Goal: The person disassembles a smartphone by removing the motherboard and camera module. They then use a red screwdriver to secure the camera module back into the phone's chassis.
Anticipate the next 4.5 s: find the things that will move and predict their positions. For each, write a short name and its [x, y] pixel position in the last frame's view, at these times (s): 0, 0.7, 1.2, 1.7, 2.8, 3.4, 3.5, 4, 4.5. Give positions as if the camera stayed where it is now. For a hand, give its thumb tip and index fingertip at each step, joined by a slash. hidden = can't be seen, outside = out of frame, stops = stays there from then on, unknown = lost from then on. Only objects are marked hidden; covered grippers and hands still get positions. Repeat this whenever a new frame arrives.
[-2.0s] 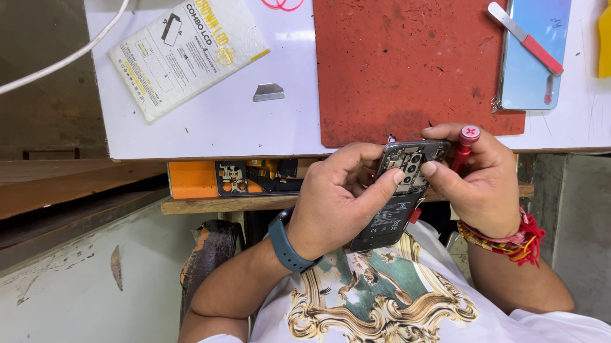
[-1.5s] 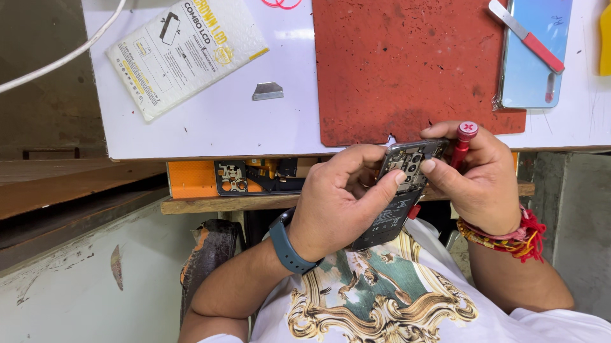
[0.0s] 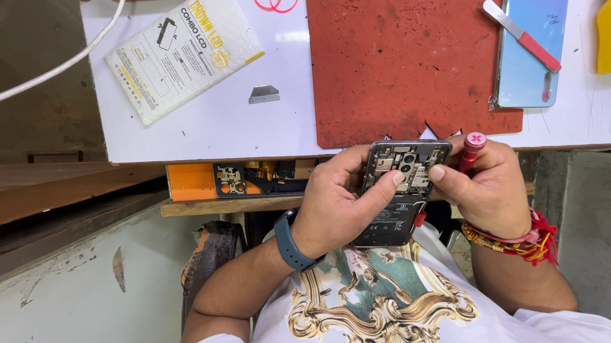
opened smartphone with exposed motherboard: [399, 192] [402, 193] [387, 183] [393, 184] [410, 191] [431, 215] [433, 220] [443, 247] [443, 246]
red precision screwdriver: [468, 159] [461, 157] [456, 164] [447, 171] [459, 185] [484, 209] [492, 212] [501, 228] [497, 219]
left hand: [394, 178]/[402, 162] [401, 187]/[400, 169] [379, 170]/[384, 149] [385, 178]/[386, 162] [402, 205]/[402, 184] [403, 230]/[413, 209] [404, 236]/[415, 212] [405, 264]/[423, 244] [404, 257]/[425, 243]
right hand: [435, 169]/[434, 159] [433, 165]/[428, 156] [437, 181]/[418, 163] [416, 194]/[410, 170] [411, 199]/[415, 181] [422, 215]/[433, 194] [422, 219]/[433, 196] [445, 243]/[447, 221] [446, 240]/[446, 224]

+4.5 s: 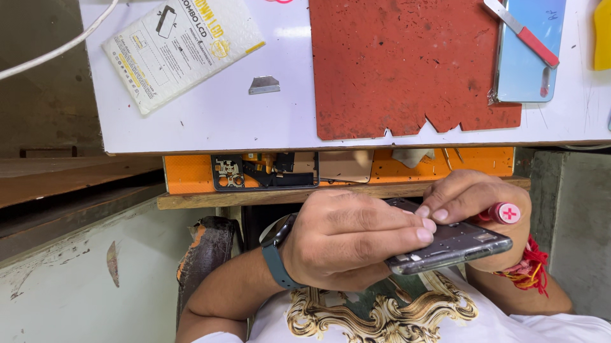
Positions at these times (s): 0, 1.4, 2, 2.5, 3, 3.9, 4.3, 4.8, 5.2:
opened smartphone with exposed motherboard: [441, 239] [436, 174] [438, 188] [463, 209] [459, 214] [460, 198] [451, 208] [452, 226] [447, 220]
red precision screwdriver: [495, 213] [493, 179] [499, 191] [539, 202] [527, 203] [529, 196] [517, 204] [508, 212] [502, 212]
left hand: [402, 250]/[424, 234] [403, 207]/[406, 162] [410, 206]/[409, 178] [418, 222]/[430, 194] [406, 220]/[426, 200] [414, 214]/[424, 189] [408, 211]/[416, 196] [402, 223]/[421, 204] [407, 221]/[414, 201]
right hand: [444, 234]/[444, 219] [434, 187]/[446, 163] [430, 202]/[449, 192] [446, 217]/[461, 197] [439, 216]/[456, 201] [436, 205]/[454, 193] [426, 212]/[446, 199] [444, 217]/[449, 201] [428, 217]/[443, 200]

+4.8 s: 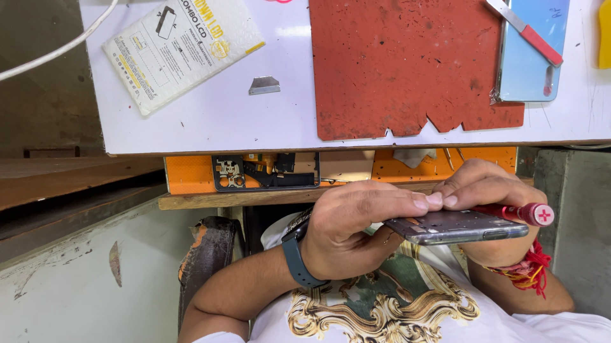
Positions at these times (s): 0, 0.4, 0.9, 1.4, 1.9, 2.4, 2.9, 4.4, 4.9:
opened smartphone with exposed motherboard: [453, 226] [449, 220] [424, 179] [425, 182] [424, 179] [415, 174] [408, 173] [375, 109] [373, 112]
red precision screwdriver: [511, 212] [504, 212] [486, 195] [473, 189] [471, 186] [469, 183] [469, 179] [482, 123] [493, 130]
left hand: [403, 223]/[422, 205] [409, 221]/[416, 201] [404, 200]/[397, 181] [402, 201]/[402, 181] [400, 198]/[404, 180] [396, 199]/[398, 171] [393, 196]/[390, 165] [369, 109]/[385, 25] [353, 116]/[379, 58]
right hand: [445, 217]/[451, 201] [430, 217]/[445, 200] [419, 200]/[435, 183] [414, 193]/[432, 174] [413, 190]/[429, 170] [417, 191]/[428, 165] [429, 185]/[428, 167] [444, 125]/[446, 95] [453, 116]/[459, 96]

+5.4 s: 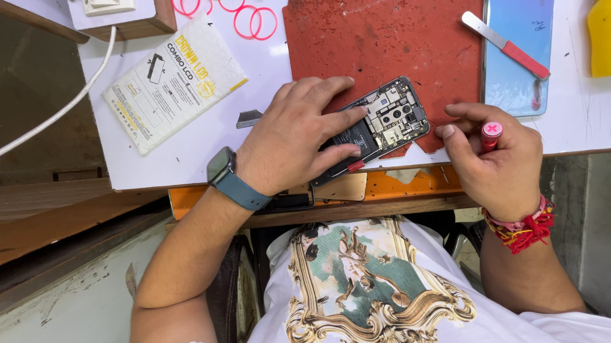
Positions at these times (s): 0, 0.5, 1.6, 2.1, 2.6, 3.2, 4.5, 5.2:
red precision screwdriver: [489, 140] [486, 139] [429, 155] [428, 154] [430, 150] stops
left hand: [353, 153]/[361, 108] [355, 150]/[358, 113] [382, 181]/[381, 113] [375, 181]/[377, 121] [384, 177]/[400, 112] [366, 174]/[372, 135] [361, 181]/[380, 163] [362, 177]/[386, 149]
right hand: [450, 128]/[453, 110] [448, 129]/[450, 110] [420, 162]/[407, 124] [419, 161]/[406, 124] [419, 157]/[407, 122] [421, 156]/[407, 122] stops

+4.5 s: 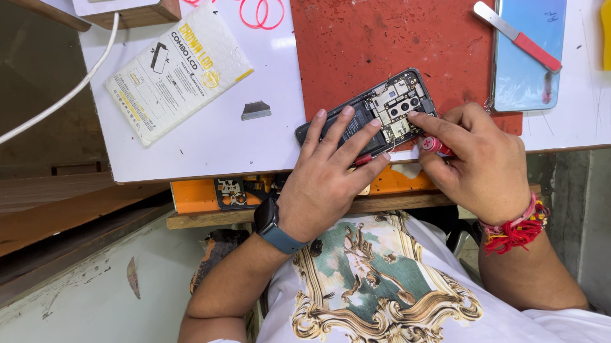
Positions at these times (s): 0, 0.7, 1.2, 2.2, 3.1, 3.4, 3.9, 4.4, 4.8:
red precision screwdriver: [438, 146] [438, 145] [438, 145] [428, 163] [430, 161] [429, 165] [444, 162] [443, 168] [425, 169]
left hand: [365, 176]/[385, 158] [366, 172]/[391, 143] [376, 171]/[386, 143] [377, 178]/[395, 148] [379, 176]/[399, 148] stops
right hand: [426, 149]/[415, 117] [426, 147]/[415, 115] [425, 145]/[416, 116] [417, 158]/[406, 132] [419, 152]/[409, 131] [419, 160]/[405, 133] [424, 152]/[415, 130] [429, 156]/[416, 138] [418, 165]/[409, 136]

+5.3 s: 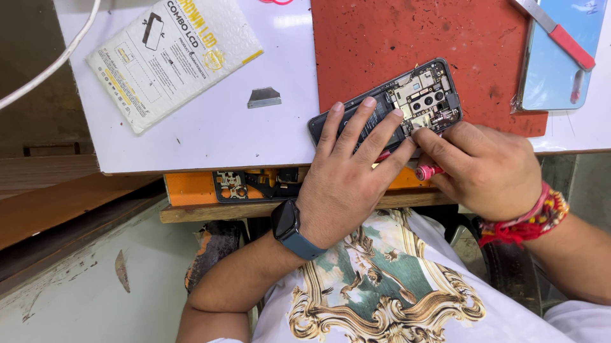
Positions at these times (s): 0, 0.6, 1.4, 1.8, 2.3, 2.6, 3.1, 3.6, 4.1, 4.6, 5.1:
red precision screwdriver: [432, 171] [433, 172] [522, 148] [482, 164] [483, 167] [487, 167] stops
right hand: [427, 168]/[417, 132] [432, 161]/[416, 132] [501, 137]/[501, 147] [435, 155]/[455, 153] [435, 154]/[457, 155] [437, 152]/[463, 158] stops

